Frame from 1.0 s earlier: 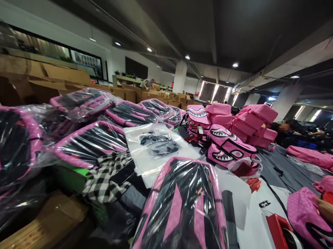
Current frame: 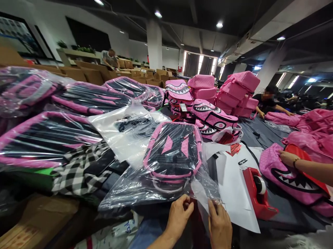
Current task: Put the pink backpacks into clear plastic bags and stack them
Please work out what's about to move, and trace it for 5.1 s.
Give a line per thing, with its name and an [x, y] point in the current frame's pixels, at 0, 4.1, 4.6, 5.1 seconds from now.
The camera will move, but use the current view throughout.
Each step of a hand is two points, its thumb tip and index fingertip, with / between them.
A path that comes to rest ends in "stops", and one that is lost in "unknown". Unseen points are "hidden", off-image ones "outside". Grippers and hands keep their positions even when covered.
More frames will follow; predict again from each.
clear plastic bag: [169, 167] hidden [172, 175] [172, 175]
left hand: [193, 204]/[191, 209] [87, 226]/[90, 233] [111, 197]/[117, 190] [110, 209]/[116, 197]

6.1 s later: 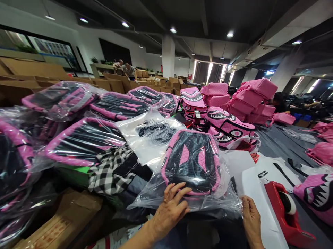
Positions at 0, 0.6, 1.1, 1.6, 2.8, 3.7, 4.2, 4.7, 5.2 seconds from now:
clear plastic bag: [189, 174] [192, 169] [188, 167] [187, 168] [188, 167] [189, 166] [189, 168] [192, 168] [191, 164]
left hand: [190, 206]/[186, 207] [188, 186]/[183, 189] [189, 185]/[181, 190] [188, 185]/[180, 189] [189, 182]/[185, 185] [171, 176]/[171, 177] [168, 175]/[169, 179] [172, 177]/[171, 180] [173, 177]/[172, 179]
right hand: [244, 198]/[240, 200] [258, 200]/[257, 199] [322, 247]/outside [316, 236]/[319, 248] [201, 180]/[204, 180] [317, 226]/[316, 236] [307, 225]/[310, 236] [268, 227]/[271, 245] [181, 171]/[180, 168]

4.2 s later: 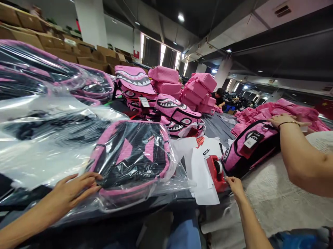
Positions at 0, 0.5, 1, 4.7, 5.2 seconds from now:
pink and black shark backpack: [133, 158] [133, 156] [115, 157] hidden hidden
clear plastic bag: [133, 166] [135, 166] [120, 163] hidden hidden
pink and black shark backpack: [177, 111] [177, 111] [177, 111] [181, 122] [164, 140]
left hand: [95, 186]/[99, 190] [100, 186]/[100, 191] [102, 185]/[101, 189] unknown
right hand: [227, 177]/[229, 182] [204, 191]/[207, 202] [117, 174]/[116, 170] [199, 108]/[199, 111] unknown

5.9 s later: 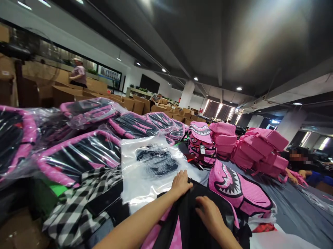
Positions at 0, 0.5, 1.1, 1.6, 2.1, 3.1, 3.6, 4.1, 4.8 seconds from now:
pink and black shark backpack: [193, 220] [195, 230] [204, 233] [203, 230] [197, 233] outside [192, 243] [196, 228] outside
left hand: [190, 183]/[189, 176] [177, 184]/[174, 183] [210, 193]/[212, 187] [234, 232]/[235, 236] [192, 242]/[198, 220] [192, 205]/[193, 203] [213, 222]/[203, 197] [209, 218]/[205, 201] outside
right hand: [199, 210]/[192, 200] [183, 196]/[179, 198] [247, 229]/[247, 235] [261, 218]/[266, 221] [218, 198]/[221, 197] [213, 214]/[212, 209] [211, 200]/[213, 197] unknown

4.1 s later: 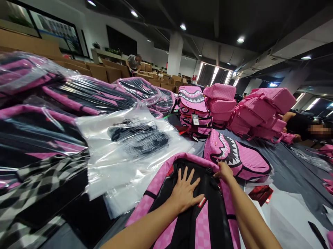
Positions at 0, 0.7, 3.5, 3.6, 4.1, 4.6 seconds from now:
pink and black shark backpack: [190, 207] [187, 245] outside stops
clear plastic bag: [133, 145] [133, 145] [100, 158] [99, 166] [59, 197] [64, 215]
left hand: [206, 195]/[201, 176] outside [153, 192]/[149, 174] [139, 193]/[139, 186] [83, 233]/[100, 232] outside

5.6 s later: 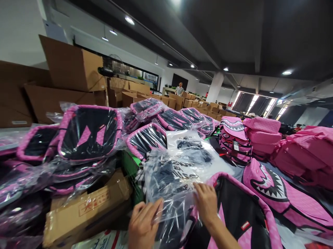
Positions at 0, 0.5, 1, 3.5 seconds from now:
clear plastic bag: [173, 188] [171, 190] [190, 179] [227, 217]
left hand: [156, 209]/[161, 202] [151, 220]/[158, 212] [166, 182]/[165, 185] [189, 225]/[185, 219]
right hand: [199, 195]/[194, 186] [199, 193]/[197, 189] [232, 171]/[236, 177] outside

